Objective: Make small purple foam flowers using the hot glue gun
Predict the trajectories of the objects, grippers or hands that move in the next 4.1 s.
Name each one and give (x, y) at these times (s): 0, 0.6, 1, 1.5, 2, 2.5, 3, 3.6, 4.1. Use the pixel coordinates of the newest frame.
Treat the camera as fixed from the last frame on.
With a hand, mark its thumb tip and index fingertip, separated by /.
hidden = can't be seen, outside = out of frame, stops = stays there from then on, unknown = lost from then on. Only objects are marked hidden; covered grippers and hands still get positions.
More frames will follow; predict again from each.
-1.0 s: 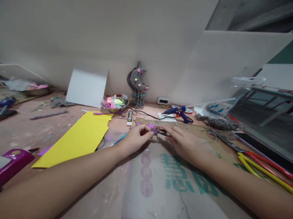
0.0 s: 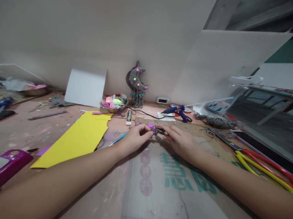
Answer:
purple foam flower: (154, 131) (155, 132) (154, 129) (157, 130) (158, 133) (159, 138) (155, 129) (156, 132) (156, 136)
pink-handled thread snips: (163, 132) (163, 132) (161, 138) (164, 151) (164, 151) (164, 151) (164, 151) (162, 142) (163, 134)
short gray yarn strand: hidden hidden (155, 144) (161, 141) (161, 141) (161, 140) (161, 140) hidden hidden
left hand: (154, 132)/(150, 136) (154, 133)/(151, 137) (153, 130)/(150, 134) (155, 132)/(152, 135) (157, 135)/(156, 136) (158, 138)/(157, 141) (154, 131)/(152, 134) (154, 133)/(153, 136) (154, 136)/(151, 138)
right hand: (166, 137)/(160, 127) (166, 137)/(160, 129) (165, 142)/(158, 132) (164, 130)/(162, 132) (159, 134)/(160, 137) (160, 134)/(160, 138) (168, 130)/(166, 132) (169, 143)/(163, 142) (167, 138)/(162, 131)

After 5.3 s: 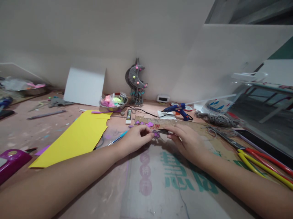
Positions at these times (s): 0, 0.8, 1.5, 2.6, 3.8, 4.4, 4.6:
pink-handled thread snips: (165, 131) (171, 134) (166, 132) (166, 132) (171, 136) stops
left hand: (154, 135)/(152, 138) (157, 137)/(157, 140) (155, 135)/(151, 139) (153, 134)/(150, 138) (157, 136)/(156, 139) (156, 136)/(158, 136) (156, 135)/(155, 137)
right hand: (169, 134)/(163, 129) (163, 135)/(164, 139) (169, 135)/(163, 129) (169, 136)/(164, 130) (163, 135)/(162, 140) (163, 136)/(161, 139) (164, 134)/(162, 133)

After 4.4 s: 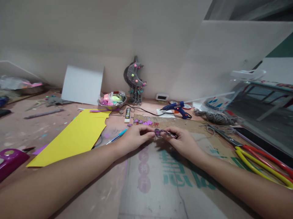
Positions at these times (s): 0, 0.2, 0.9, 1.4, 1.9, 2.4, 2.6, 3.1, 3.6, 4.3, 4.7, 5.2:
pink-handled thread snips: (170, 134) (170, 133) (164, 130) (164, 130) (163, 130) (164, 130) (164, 130) (173, 130) (168, 155) (169, 141) (172, 135) (178, 119)
left hand: (154, 134)/(157, 134) (154, 133)/(154, 135) (153, 130)/(151, 134) (153, 131)/(151, 134) (152, 131)/(150, 134) (152, 132)/(150, 135) (153, 132)/(150, 135) (153, 132)/(152, 135) (154, 130)/(153, 139) (155, 133)/(154, 136) (155, 132)/(153, 135) (152, 128)/(151, 130)
right hand: (161, 134)/(159, 137) (163, 132)/(161, 131) (166, 133)/(163, 129) (166, 134)/(163, 130) (166, 133)/(163, 129) (167, 133)/(162, 128) (167, 132)/(163, 129) (167, 131)/(164, 126) (169, 140)/(161, 139) (160, 140)/(160, 138) (164, 134)/(161, 137) (170, 123)/(172, 122)

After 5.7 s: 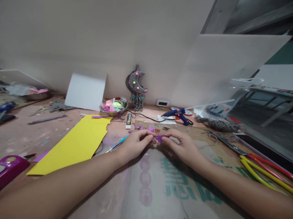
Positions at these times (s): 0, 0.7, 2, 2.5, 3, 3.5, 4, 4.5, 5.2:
purple foam flower: (159, 139) (158, 141) (150, 131) (145, 125) (144, 126) (145, 126) (147, 127) (147, 128) (151, 131)
short gray yarn strand: hidden hidden (163, 142) (162, 145) (175, 146) (197, 147) stops
left hand: (154, 136)/(156, 138) (156, 139)/(156, 141) (149, 130)/(146, 131) (145, 124)/(142, 128) (144, 124)/(141, 128) (144, 125)/(142, 129) (146, 126)/(143, 129) (146, 126)/(143, 130) (151, 130)/(149, 133)
right hand: (163, 137)/(161, 140) (161, 141)/(159, 139) (174, 128)/(174, 133) (177, 147)/(177, 150) unknown

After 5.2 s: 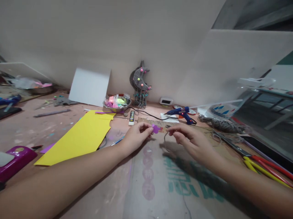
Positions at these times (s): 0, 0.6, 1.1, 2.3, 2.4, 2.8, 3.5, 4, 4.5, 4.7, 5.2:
purple foam flower: (155, 129) (156, 130) (151, 125) (152, 126) (152, 125) (154, 128) (152, 126) (146, 118) (160, 139) (157, 142) (157, 140)
short gray yarn strand: (166, 136) (160, 139) (156, 141) (156, 141) (156, 141) (156, 141) (163, 136) (166, 135) (192, 138) (185, 137) (164, 133)
left hand: (155, 128)/(152, 130) (157, 127)/(153, 131) (150, 124)/(148, 125) (148, 125)/(148, 127) (149, 125)/(148, 127) (151, 128)/(151, 130) (149, 124)/(149, 126) (144, 117)/(143, 119) (156, 134)/(156, 140) (157, 137)/(159, 135) (163, 138)/(165, 144)
right hand: (173, 134)/(165, 133) (166, 137)/(157, 135) (172, 131)/(174, 136) (168, 136)/(167, 139) (166, 138)/(164, 134) (164, 140)/(164, 143) (175, 128)/(174, 130) (177, 129)/(177, 127) (187, 122)/(185, 120) (185, 125)/(183, 122) (170, 128)/(167, 127)

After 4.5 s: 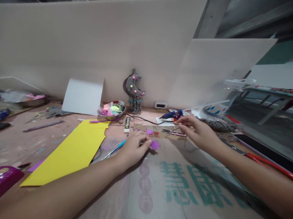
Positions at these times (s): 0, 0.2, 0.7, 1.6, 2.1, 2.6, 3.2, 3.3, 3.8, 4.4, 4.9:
purple foam flower: (155, 145) (152, 148) (152, 146) (151, 141) (150, 141) (150, 141) (150, 141) (149, 139) (152, 144) (149, 138) (157, 140)
short gray yarn strand: (185, 141) (178, 141) (157, 139) (179, 133) (184, 140) (188, 142) hidden hidden hidden hidden hidden
left hand: (150, 140)/(150, 146) (152, 143)/(153, 140) (156, 144)/(159, 150) (151, 140)/(156, 134) (154, 142)/(157, 147) (144, 133)/(148, 132) (147, 134)/(148, 134) (147, 134)/(147, 135) (142, 131)/(146, 133) (144, 131)/(148, 133) (149, 138)/(147, 138)
right hand: (179, 125)/(178, 123) (177, 128)/(175, 125) (162, 133)/(159, 133) (176, 125)/(174, 124) (173, 126)/(170, 125) (181, 128)/(179, 128) (157, 142)/(152, 137) (154, 143)/(148, 138) (155, 145)/(151, 142) (155, 142)/(150, 140) (162, 136)/(161, 140)

